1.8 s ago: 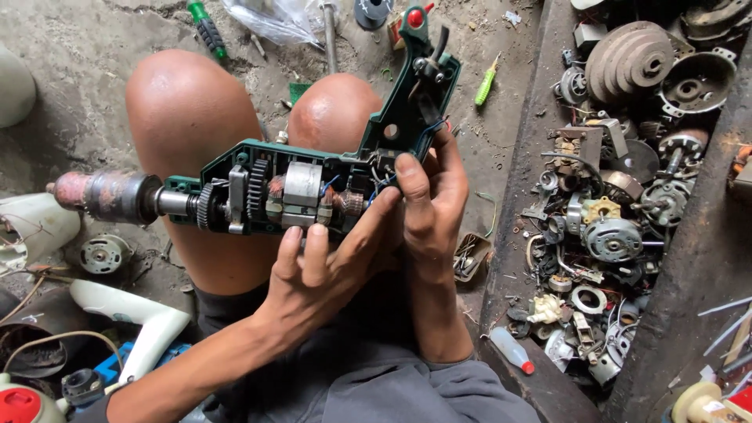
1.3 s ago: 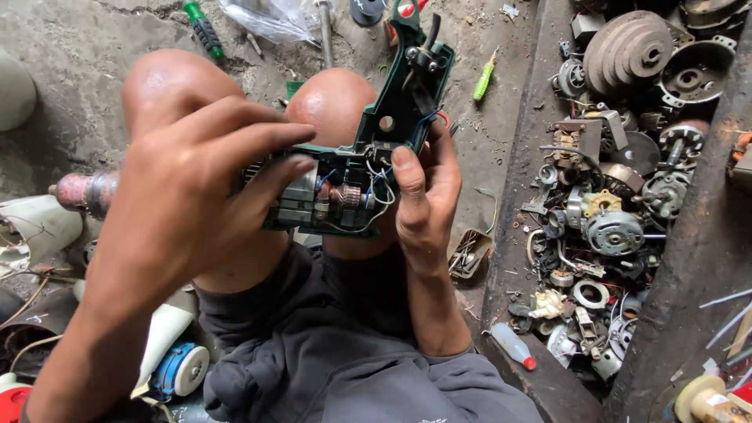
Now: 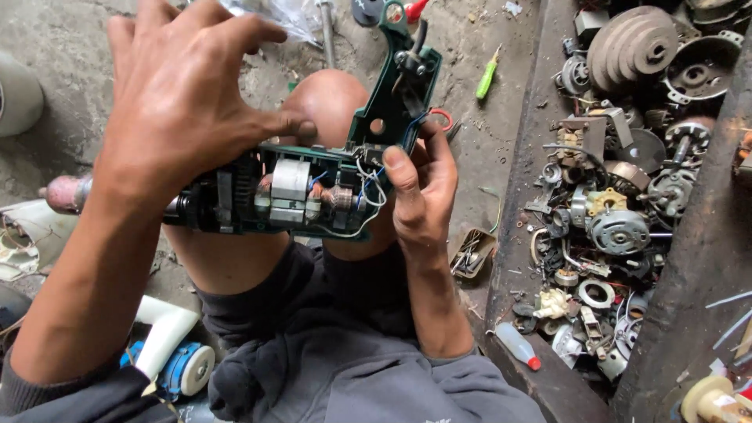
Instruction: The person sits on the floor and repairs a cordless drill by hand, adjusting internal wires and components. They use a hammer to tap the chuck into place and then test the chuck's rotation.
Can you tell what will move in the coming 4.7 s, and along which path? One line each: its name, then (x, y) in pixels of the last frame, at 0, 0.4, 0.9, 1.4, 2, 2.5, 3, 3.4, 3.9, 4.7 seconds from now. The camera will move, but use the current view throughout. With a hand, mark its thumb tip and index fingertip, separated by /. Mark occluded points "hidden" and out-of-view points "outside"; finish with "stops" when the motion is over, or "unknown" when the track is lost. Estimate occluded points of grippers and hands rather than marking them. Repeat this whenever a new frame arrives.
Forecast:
opened green electric drill: (290, 190) (294, 195) (296, 188) (296, 188) (294, 187) (294, 189) (295, 187) (294, 181) (300, 185) (306, 187)
left hand: (301, 117)/(277, 34) (335, 122)/(317, 126) (332, 140)/(317, 50) (317, 80)/(305, 100) (286, 115)/(272, 26) (318, 55)/(315, 66) (320, 105)/(318, 78) (305, 108)/(306, 48) (324, 141)/(329, 130) (445, 229)/(383, 153)

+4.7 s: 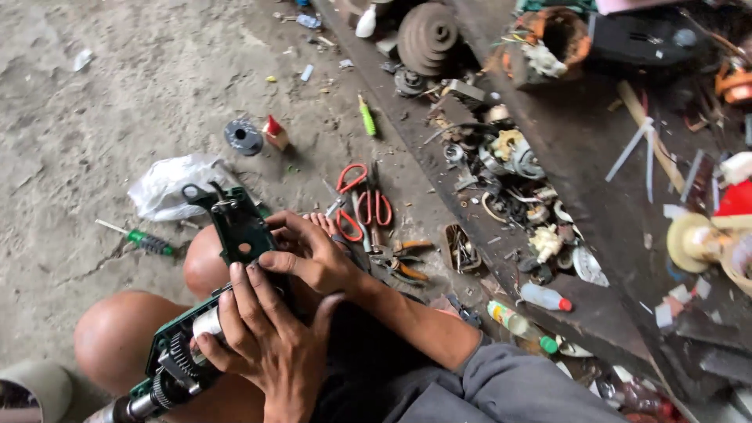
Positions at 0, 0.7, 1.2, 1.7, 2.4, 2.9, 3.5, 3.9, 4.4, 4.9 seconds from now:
opened green electric drill: (206, 329) (215, 327) (190, 303) (193, 328) (180, 327) (194, 334) (204, 349) (203, 357) (179, 346) (190, 337)
left hand: (344, 285)/(250, 268) (302, 283)/(269, 267) (261, 359)/(281, 310) (176, 405)/(145, 354) (275, 376)/(168, 380) (272, 356)/(183, 372) (282, 387)/(243, 363) (275, 395)/(195, 381) outside/(116, 420) outside/(162, 392)
right hand: (272, 262)/(259, 232) (199, 245)/(244, 225) (277, 247)/(304, 266) (262, 271)/(280, 291) (263, 345)/(247, 324) (264, 359)/(256, 350) (256, 351)/(231, 339) (241, 356)/(228, 349) (206, 401)/(216, 338) (217, 366)/(218, 378)

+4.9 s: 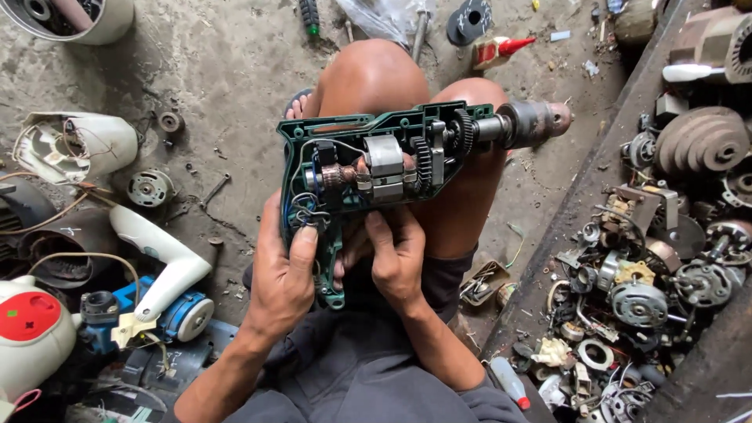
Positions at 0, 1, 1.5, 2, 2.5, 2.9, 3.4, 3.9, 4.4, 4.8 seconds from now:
opened green electric drill: (383, 167) (388, 167) (388, 168) (387, 171) (391, 170) (394, 166) (359, 151) (347, 141) (335, 171) (389, 199)
left hand: (310, 222)/(314, 184) (316, 215)/(326, 177) (317, 220)/(324, 181) (320, 222)/(326, 183) (319, 221)/(323, 183) (322, 236)/(304, 177) (322, 237)/(303, 182) (324, 238)/(307, 184) (324, 244)/(303, 183) (316, 252)/(308, 189)
right hand: (373, 213)/(357, 219) (372, 213)/(373, 222) (375, 207)/(363, 237) (371, 214)/(367, 237) (373, 210)/(368, 237) (395, 216)/(401, 207) (351, 186)/(331, 157) (337, 175)/(319, 149) (332, 182)/(316, 166) (371, 178)/(342, 142)

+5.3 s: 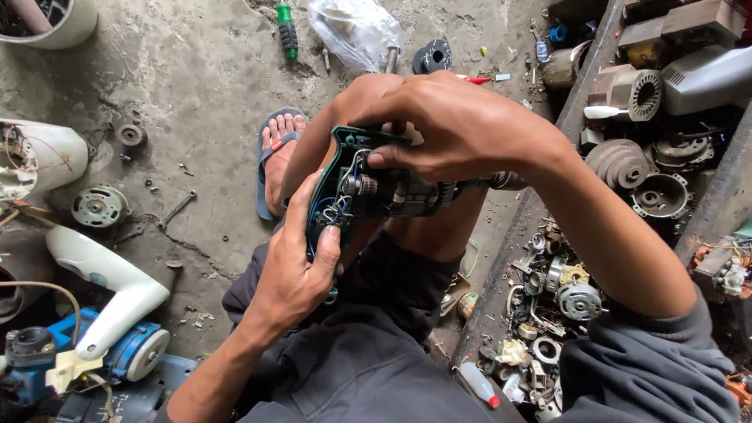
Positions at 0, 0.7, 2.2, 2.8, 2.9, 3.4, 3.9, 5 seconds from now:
opened green electric drill: (405, 190) (414, 190) (420, 185) (425, 185) (425, 186) (418, 173) (415, 180) (437, 172)
left hand: (332, 234)/(319, 177) (328, 213)/(332, 149) (363, 197)/(342, 152) (383, 160)/(359, 107) (390, 155)/(368, 117) (382, 141)/(379, 109) (358, 177)/(345, 113) (420, 176)/(482, 121)
right hand: (376, 163)/(351, 136) (400, 150)/(390, 117) (387, 156)/(369, 122) (433, 90)/(393, 80) (434, 92)/(396, 82) (496, 81)/(454, 59) (523, 221)/(555, 176) (496, 220)/(522, 177)

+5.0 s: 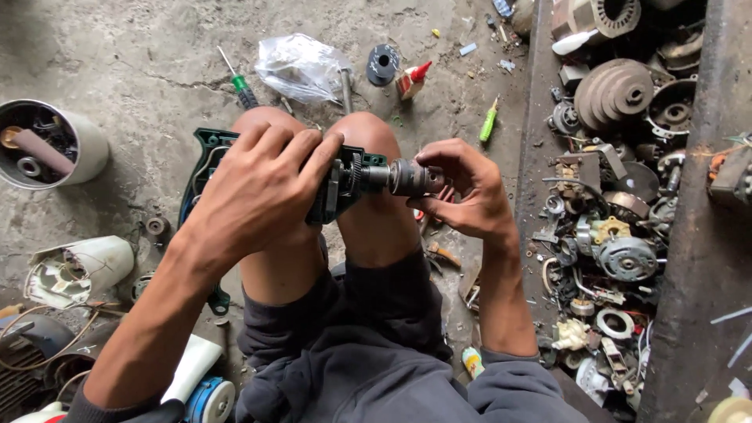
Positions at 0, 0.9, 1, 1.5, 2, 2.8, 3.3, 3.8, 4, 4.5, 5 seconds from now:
opened green electric drill: (323, 182) (359, 167) (352, 161) (360, 161) (358, 161) (353, 155) (347, 164) (344, 166) (346, 164) (351, 156) (364, 152)
small metal hammer: hidden (425, 228) (425, 228) (425, 228) (425, 228) (422, 202) (451, 199) (507, 228) (518, 200) (479, 206) (461, 208)
left hand: (310, 191)/(333, 122) (339, 193)/(377, 109) (348, 199)/(408, 143) (358, 199)/(414, 144) (341, 196)/(395, 143) (348, 194)/(397, 134) (343, 198)/(389, 126) (340, 202)/(386, 138) (345, 201)/(393, 139) (346, 201)/(400, 142) (353, 183)/(408, 138)
right hand: (422, 205)/(421, 155) (466, 153)/(448, 151) (462, 156)/(453, 147) (479, 146)/(480, 181) (474, 133)/(470, 175) (407, 219)/(418, 218) (457, 215)/(452, 220) (499, 259)/(477, 216) (494, 225)/(484, 214) (459, 225)/(467, 208) (448, 220)/(462, 205)

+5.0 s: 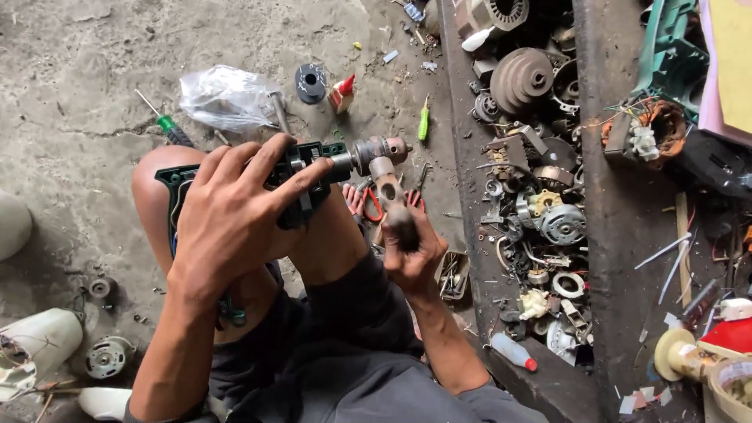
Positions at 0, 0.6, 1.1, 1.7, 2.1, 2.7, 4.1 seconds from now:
small metal hammer: (396, 211) (396, 220) (396, 216) (397, 227) (394, 225) (417, 236) (420, 220)
left hand: (285, 210)/(324, 158) (287, 213)/(323, 161) (286, 215)/(326, 162) (292, 224)/(328, 151) (292, 214)/(326, 165) (289, 212)/(327, 161) (297, 208)/(327, 159)
right hand: (387, 225)/(398, 209) (389, 233)/(399, 205) (390, 233)/(401, 209) (392, 245)/(408, 215) (393, 251)/(404, 217) (404, 244)/(408, 228) (409, 233)/(404, 219)

